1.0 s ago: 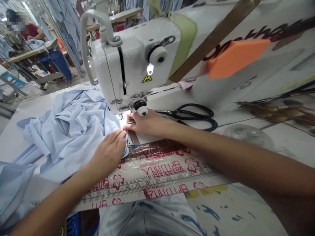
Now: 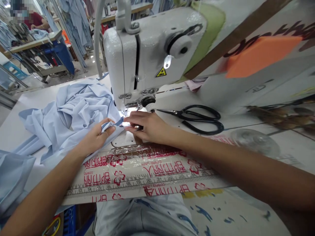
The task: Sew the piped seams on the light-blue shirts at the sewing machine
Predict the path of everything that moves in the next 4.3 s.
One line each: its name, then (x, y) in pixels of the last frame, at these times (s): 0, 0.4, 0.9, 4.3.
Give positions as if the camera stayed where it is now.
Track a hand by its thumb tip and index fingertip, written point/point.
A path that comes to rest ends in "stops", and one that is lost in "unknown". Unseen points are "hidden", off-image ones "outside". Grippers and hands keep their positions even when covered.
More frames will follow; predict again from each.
small black thread snips: (138, 127) (145, 124) (137, 133) (136, 119)
left hand: (116, 126)/(115, 127) (116, 128)/(116, 128) (126, 144)/(128, 141) (127, 130)/(129, 130)
right hand: (126, 127)/(122, 125) (134, 126)/(129, 123) (142, 131)/(127, 128) (140, 118)/(142, 121)

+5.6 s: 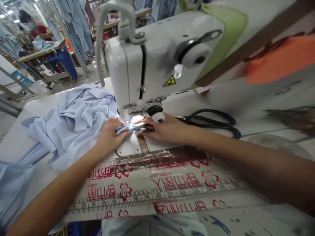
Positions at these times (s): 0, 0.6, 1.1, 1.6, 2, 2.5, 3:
light-blue piped shirt: (71, 126) (77, 127) (77, 126) (78, 125) (77, 126) (80, 129) (78, 122)
small black thread snips: hidden (142, 128) (143, 131) (144, 129) (155, 128) (145, 138) (145, 129)
left hand: (131, 132)/(131, 134) (129, 130)/(130, 133) (126, 132)/(133, 133) (130, 130)/(130, 131) (136, 146)/(139, 145) (137, 155)/(141, 144) (134, 144)/(138, 134)

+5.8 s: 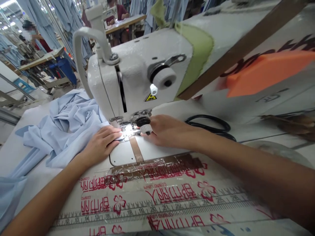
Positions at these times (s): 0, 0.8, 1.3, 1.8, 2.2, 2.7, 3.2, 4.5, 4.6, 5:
light-blue piped shirt: (64, 128) (39, 176) (43, 181) (42, 182) (40, 177) (40, 179) (42, 180) (88, 153) (82, 160) (56, 226)
large black scissors: (207, 126) (207, 126) (179, 127) (189, 157) (137, 183) (112, 167) (132, 182) (123, 163) (123, 162) (134, 183)
small black thread snips: hidden (103, 179) (183, 145) hidden hidden hidden hidden hidden hidden hidden
left hand: (119, 142)/(124, 135) (59, 186)/(70, 178) (81, 192)/(79, 198) (80, 191)/(83, 189) (82, 184)/(88, 176) (80, 188)/(88, 187) (68, 186)/(74, 177) (93, 92)/(92, 93) (90, 98)/(89, 100) (66, 156)/(69, 157)

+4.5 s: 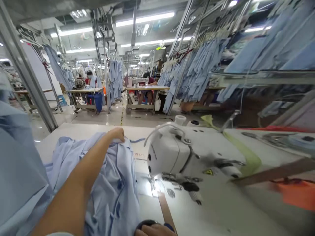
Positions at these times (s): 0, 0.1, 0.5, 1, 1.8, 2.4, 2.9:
light-blue piped shirt: (106, 187) (100, 192) outside outside outside outside outside
large black scissors: (149, 227) (148, 223) outside outside outside hidden outside
left hand: (132, 131)/(130, 130) (129, 135)/(126, 135) (118, 186)/(115, 188) (132, 201)/(130, 196) (137, 203)/(136, 194) (152, 217)/(147, 217) (153, 215)/(156, 209)

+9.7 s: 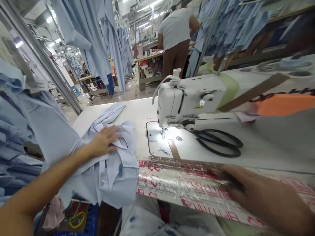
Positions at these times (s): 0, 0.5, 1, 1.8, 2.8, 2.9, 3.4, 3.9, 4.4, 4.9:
light-blue piped shirt: (106, 161) (128, 162) (125, 155) (135, 157) (131, 149) stops
small black thread snips: (229, 180) (166, 153) (167, 159) (176, 150) (168, 158) (166, 159) (165, 159) (163, 160) (163, 163) (161, 161)
left hand: (119, 146)/(120, 132) (136, 137)/(137, 137) (143, 156)/(147, 149) (154, 139)/(147, 139) (158, 165)/(162, 160) (158, 166)/(162, 161) (158, 166)/(162, 161) (156, 163)/(160, 161) (152, 170)/(158, 165) (152, 170)/(158, 166)
right hand: (228, 180)/(214, 171) (176, 154)/(157, 149) (162, 157)/(152, 150) (173, 153)/(162, 142) (177, 163)/(168, 154) (177, 165)/(167, 156) (178, 164)/(166, 157) (179, 167)/(165, 158) (175, 169)/(163, 159) (170, 165)/(161, 157)

